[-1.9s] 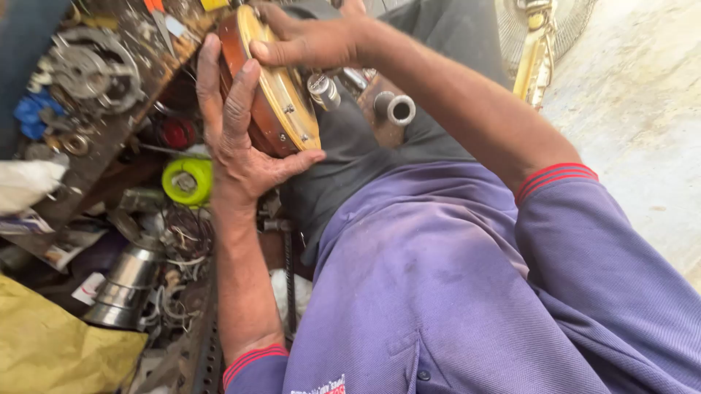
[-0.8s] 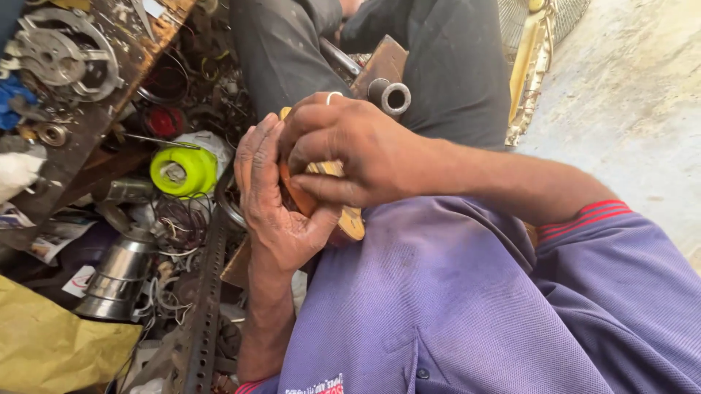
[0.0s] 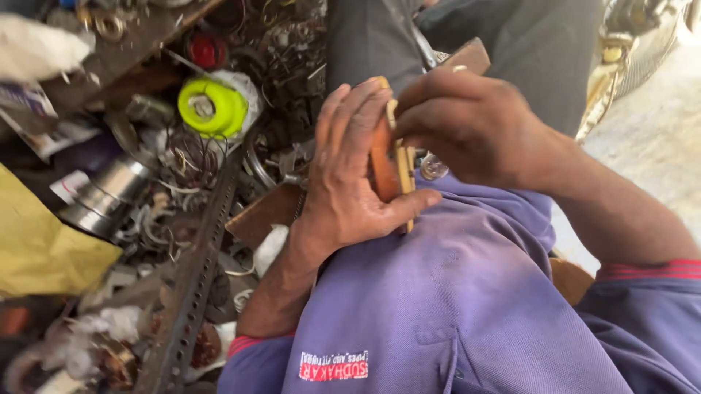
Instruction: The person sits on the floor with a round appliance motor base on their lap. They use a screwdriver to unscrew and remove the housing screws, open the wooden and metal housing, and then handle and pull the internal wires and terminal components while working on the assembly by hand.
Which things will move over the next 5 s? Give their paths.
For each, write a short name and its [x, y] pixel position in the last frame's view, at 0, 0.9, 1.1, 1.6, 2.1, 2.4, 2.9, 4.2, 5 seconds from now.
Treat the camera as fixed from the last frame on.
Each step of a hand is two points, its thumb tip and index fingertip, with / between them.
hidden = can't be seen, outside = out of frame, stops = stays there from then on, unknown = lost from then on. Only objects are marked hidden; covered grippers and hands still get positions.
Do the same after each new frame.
round brown and cream motor housing: [389, 155] [380, 152] [379, 153] [382, 151] [380, 150] [390, 151] [389, 148] [375, 152] [404, 154]
left hand: [436, 199]/[384, 91] [439, 185]/[376, 86] [439, 182]/[373, 84] [436, 181]/[373, 84] [433, 183]/[371, 83] [438, 178]/[376, 83] [434, 187]/[357, 78] [422, 183]/[351, 75] [412, 167]/[347, 48]
right hand: [417, 151]/[405, 133] [389, 144]/[366, 134] [394, 148]/[369, 133] [404, 142]/[369, 133] [406, 145]/[377, 134] [408, 142]/[410, 130] [415, 151]/[399, 134] [386, 149]/[391, 128] [359, 144]/[368, 90]

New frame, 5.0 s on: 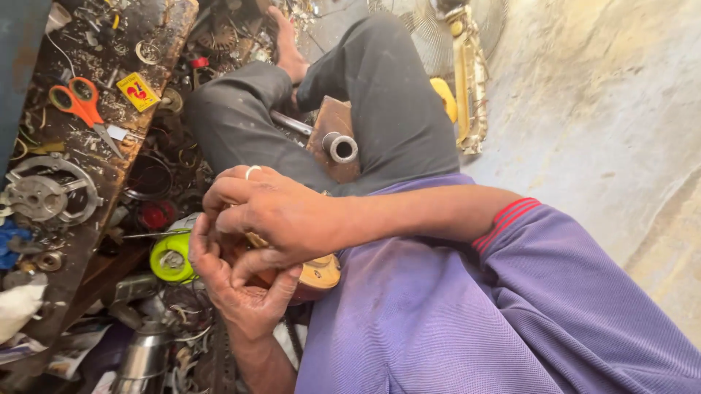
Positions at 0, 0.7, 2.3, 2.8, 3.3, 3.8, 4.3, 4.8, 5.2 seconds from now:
round brown and cream motor housing: [285, 260] [289, 253] [291, 232] [286, 222] [288, 237] [298, 243] [292, 238] [299, 243] [293, 238]
left hand: [297, 267]/[200, 215] [300, 264]/[197, 214] [140, 44]/[131, 40] unknown
right hand: [240, 280]/[226, 238] [255, 250]/[256, 238] [259, 247]/[229, 238] [256, 231]/[228, 223] [255, 226]/[255, 222] [226, 238]/[219, 230] [222, 245]/[215, 232] [209, 241]/[216, 223] [224, 237]/[224, 221]

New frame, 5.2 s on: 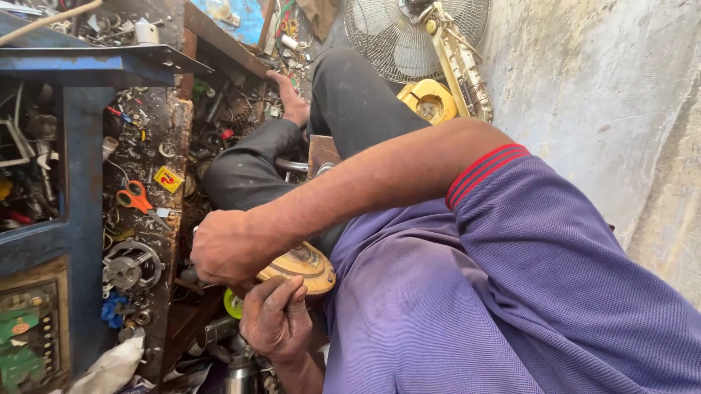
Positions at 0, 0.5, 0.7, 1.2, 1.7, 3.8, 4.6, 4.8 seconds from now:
round brown and cream motor housing: [287, 269] [275, 267] [269, 266] [271, 265] [272, 262] [235, 231] stops
left hand: [304, 282]/[295, 278] [306, 276]/[295, 272] [306, 276]/[294, 272] [303, 275]/[292, 271] [298, 272]/[286, 269] [251, 254]/[235, 256] [248, 258]/[237, 252] [258, 259]/[250, 253]
right hand: [235, 281]/[234, 267] [225, 270]/[221, 254] [228, 269]/[222, 255] [232, 265]/[227, 253] [224, 264]/[220, 249] [217, 201]/[232, 194] [215, 202]/[238, 195] [199, 210]/[220, 206]

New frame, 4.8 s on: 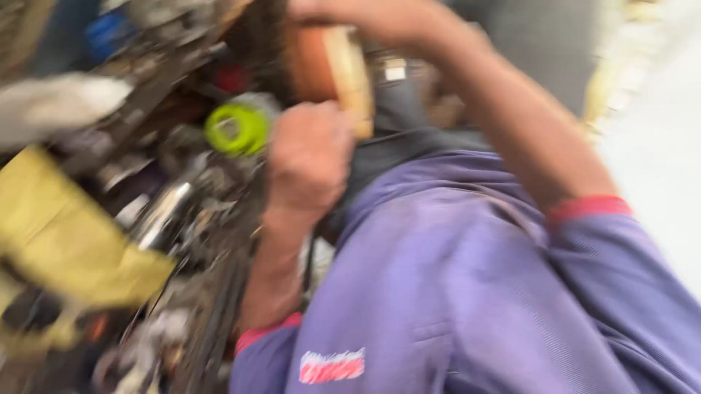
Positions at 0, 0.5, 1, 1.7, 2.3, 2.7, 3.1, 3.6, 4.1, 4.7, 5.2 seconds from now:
round brown and cream motor housing: [331, 68] [326, 47] [325, 50] [323, 47] [319, 47] [326, 44] [313, 59] [312, 58] [317, 59] [310, 55] [316, 46]
left hand: [346, 132]/[347, 120] [336, 116]/[330, 110] [347, 120]/[329, 116] [342, 121]/[329, 117] [340, 117]/[329, 112] [333, 108]/[332, 107] [322, 121]/[325, 109] [331, 116]/[325, 101] [319, 121]/[321, 114] [334, 121]/[322, 113] [318, 119]/[328, 103]
right hand: [301, 12]/[312, 23] outside [270, 2]/outside [270, 1]/outside [267, 1]/outside outside [280, 8]/outside [279, 1]/outside [302, 16]/outside outside outside

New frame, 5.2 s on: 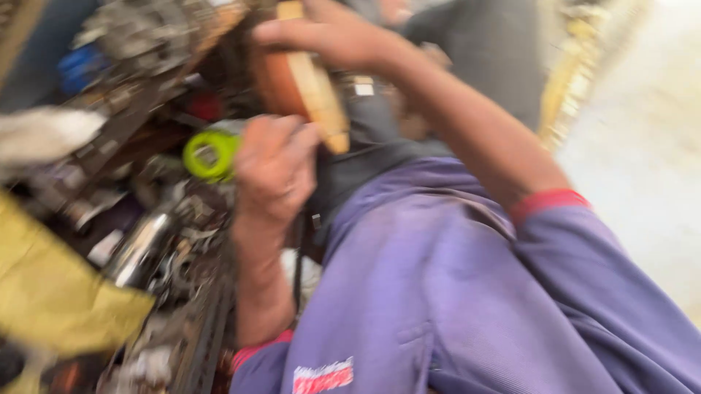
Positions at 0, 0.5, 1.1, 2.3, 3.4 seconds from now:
left hand: [305, 144]/[315, 129] [320, 136]/[315, 129] [324, 133]/[314, 130] [331, 130]/[321, 123] [331, 125]/[320, 120]
right hand: [266, 37]/[274, 25] [253, 39]/outside [253, 36]/outside [259, 31]/[278, 30] [256, 33]/[273, 32]

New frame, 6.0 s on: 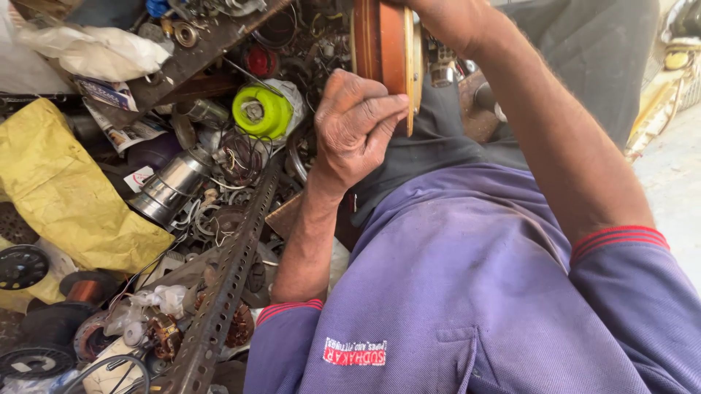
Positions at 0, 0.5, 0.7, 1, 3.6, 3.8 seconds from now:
round brown and cream motor housing: [386, 55] [387, 43] [392, 45] [392, 46] [391, 133] [380, 139]
left hand: [409, 107]/[402, 101] [408, 109]/[402, 94] [407, 103]/[398, 97] [410, 102]/[400, 99] [376, 81]/[395, 83] [375, 84]/[393, 84]

